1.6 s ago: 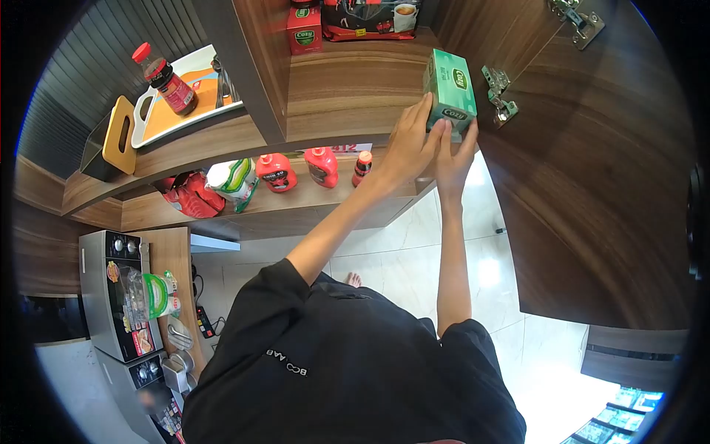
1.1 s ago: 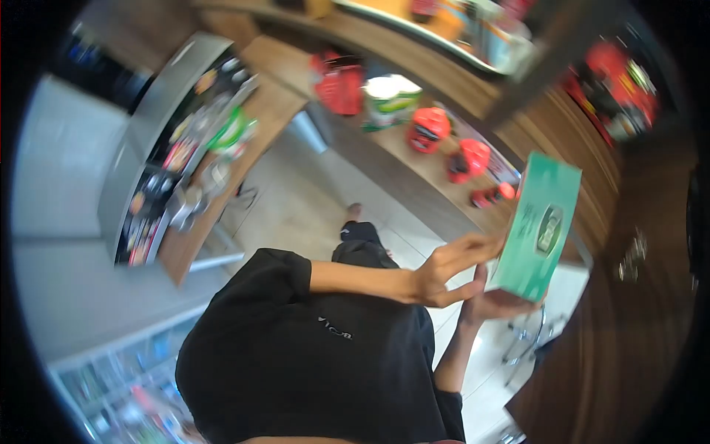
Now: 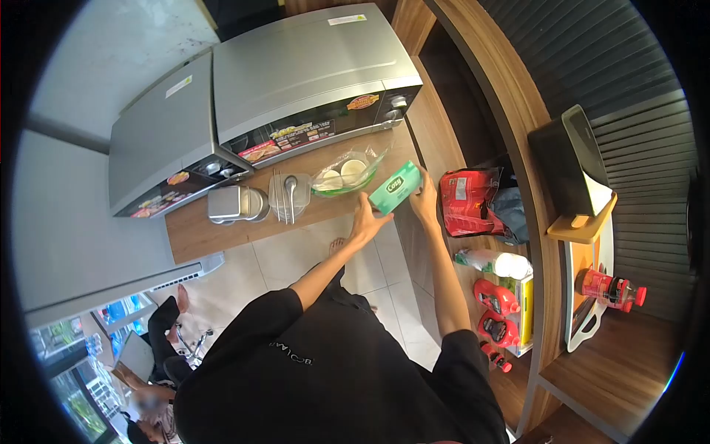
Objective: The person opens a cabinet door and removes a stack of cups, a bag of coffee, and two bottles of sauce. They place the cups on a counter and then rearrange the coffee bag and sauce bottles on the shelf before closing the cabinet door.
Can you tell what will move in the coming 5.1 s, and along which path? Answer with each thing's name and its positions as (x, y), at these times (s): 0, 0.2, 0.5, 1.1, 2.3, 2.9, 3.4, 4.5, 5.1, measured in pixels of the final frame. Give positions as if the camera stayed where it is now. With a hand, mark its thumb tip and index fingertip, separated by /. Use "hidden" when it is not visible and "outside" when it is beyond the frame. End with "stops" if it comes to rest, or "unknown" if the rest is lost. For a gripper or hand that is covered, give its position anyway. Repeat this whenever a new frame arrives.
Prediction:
dark soy sauce bottle with red cap: hidden hidden hidden hidden (628, 356) (613, 363) (616, 369) (443, 348) (426, 184)
red tea box: hidden hidden hidden hidden (601, 350) (576, 386) (558, 392) stops
left hand: (393, 214)/(371, 199) (388, 200)/(371, 190) (392, 230)/(385, 217) (502, 410)/(512, 419) (574, 366)/(596, 363) (550, 404)/(566, 401) (595, 394)/(605, 382) (426, 352)/(426, 338) (347, 266)/(341, 258)
right hand: (411, 190)/(417, 166) (401, 188)/(424, 164) (395, 252)/(400, 240) (520, 413)/(524, 414) (583, 367)/(588, 367) (590, 388)/(596, 388) (596, 374)/(604, 373) (420, 344)/(433, 336) (410, 189)/(427, 179)

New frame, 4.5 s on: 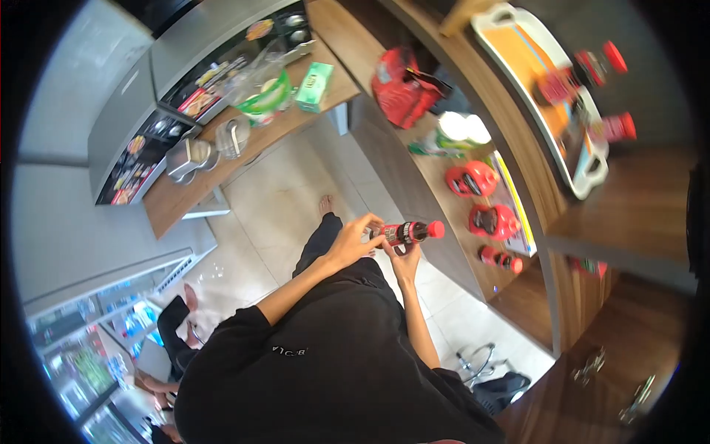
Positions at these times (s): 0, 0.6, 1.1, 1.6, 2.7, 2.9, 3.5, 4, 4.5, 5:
dark soy sauce bottle with red cap: (406, 233) (344, 78) (339, 73) stops
red tea box: (588, 266) (588, 266) (588, 266) (588, 266) (462, 301) (397, 244) (308, 98) (310, 78) stops
left hand: (384, 240)/(381, 223) (278, 167)/(272, 162) (295, 147)/(292, 141) (459, 265)/(480, 260) (440, 310)/(462, 279) (373, 270)/(375, 237) (302, 113)/(277, 104) (306, 116)/(281, 101) (372, 220)/(388, 216) (562, 304)/(585, 302)
right hand: (384, 240)/(400, 230) (331, 87)/(345, 74) (342, 107)/(357, 91) (524, 281)/(533, 291) (460, 337)/(486, 302) (417, 264)/(415, 231) (308, 120)/(313, 108) (334, 132)/(336, 124) (417, 226)/(421, 221) (575, 321)/(589, 314)

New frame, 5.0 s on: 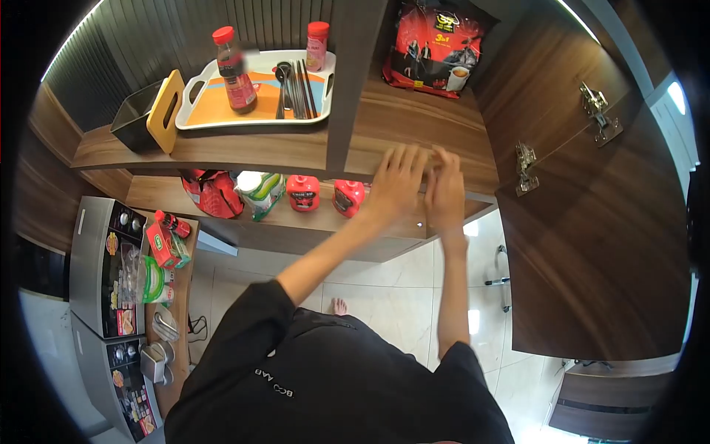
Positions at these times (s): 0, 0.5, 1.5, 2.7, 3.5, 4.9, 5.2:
red and black G7 coffee bag: (436, 49) (443, 44) (453, 66) (399, 273) (409, 222) (413, 211) (413, 211)
dark wooden cabinet door: (605, 239) (605, 239) (605, 239) (605, 239) (605, 239) (609, 259) (607, 254)
left hand: (411, 179)/(422, 153) (419, 104)/(387, 70) (422, 122)/(387, 76) (372, 290)/(357, 273) (416, 259)/(400, 236) (499, 323)/(497, 329) (482, 321)/(491, 313)
right hand: (435, 172)/(434, 153) (449, 101)/(471, 90) (459, 126)/(481, 112) (403, 289)/(415, 276) (416, 241)/(427, 220) (500, 355)/(529, 328) (491, 343)/(516, 333)

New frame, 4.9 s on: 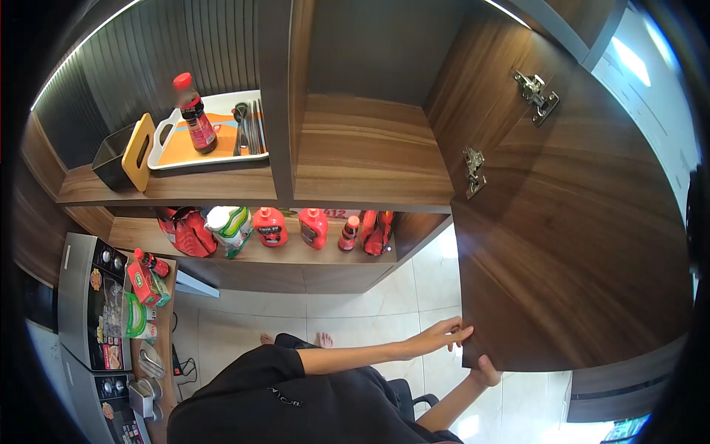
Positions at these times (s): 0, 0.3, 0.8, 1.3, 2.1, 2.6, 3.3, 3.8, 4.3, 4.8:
dark wooden cabinet door: (577, 239) (571, 233) (559, 220) (531, 230) (410, 178) (410, 178) (410, 178) (410, 178) (443, 158) (445, 137)
left hand: (469, 329)/(471, 336) (450, 329)/(462, 321) (427, 322)/(445, 314) (346, 348)/(351, 347) (235, 391)/(234, 392) (240, 378)/(241, 379) (283, 371)/(275, 370) (465, 311)/(470, 300) (549, 105)/(584, 38) (516, 45)/outside
right hand: (478, 361)/(507, 329) (463, 349)/(490, 336) (430, 341)/(472, 325) (405, 324)/(452, 326) (343, 402)/(341, 403) (333, 413)/(332, 407) (368, 380)/(367, 375) (402, 365)/(400, 361) (408, 350)/(405, 345) (408, 352)/(406, 347)

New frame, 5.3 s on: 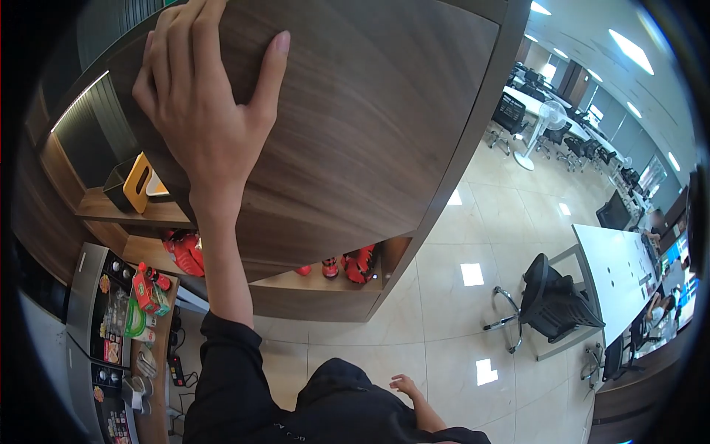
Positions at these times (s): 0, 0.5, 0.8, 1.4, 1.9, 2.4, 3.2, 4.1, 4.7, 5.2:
dark wooden cabinet door: (327, 133) (323, 126) (322, 124) (330, 119) (339, 116) (353, 118) (351, 118) (339, 138) (333, 141) (331, 147)
left hand: (287, 35)/outside (283, 30)/outside (278, 28)/outside (282, 25)/outside (282, 24)/outside (286, 23)/outside (294, 24)/outside (278, 118)/(253, 75) (277, 118)/(253, 78) (281, 111)/(259, 73)

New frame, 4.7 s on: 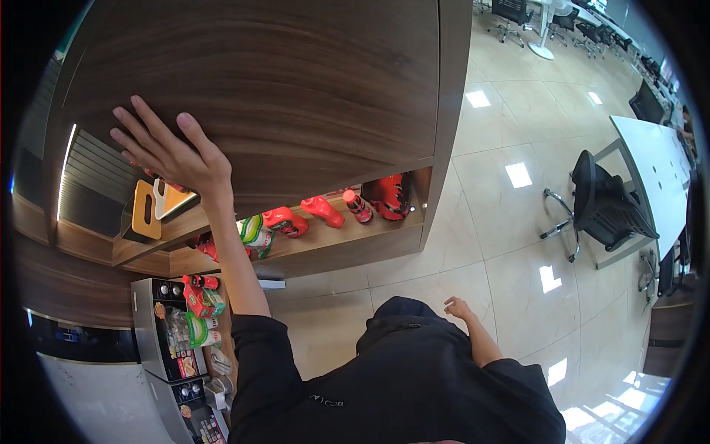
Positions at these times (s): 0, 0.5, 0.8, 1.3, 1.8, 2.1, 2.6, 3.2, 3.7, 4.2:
dark wooden cabinet door: (277, 94) (281, 101) (275, 102) (272, 62) stops
left hand: (183, 115)/(138, 95) (188, 103)/(145, 85) (185, 108)/(144, 88) (354, 265)/(329, 250) (371, 321)/(370, 316) (359, 325)/(363, 326) (369, 327)/(366, 329) (370, 327)/(367, 327) (365, 339)/(364, 342) (306, 274)/(307, 270)
right hand: (446, 308)/(445, 303) (445, 311)/(444, 305) (444, 314)/(443, 308) (433, 283)/(432, 276) unknown

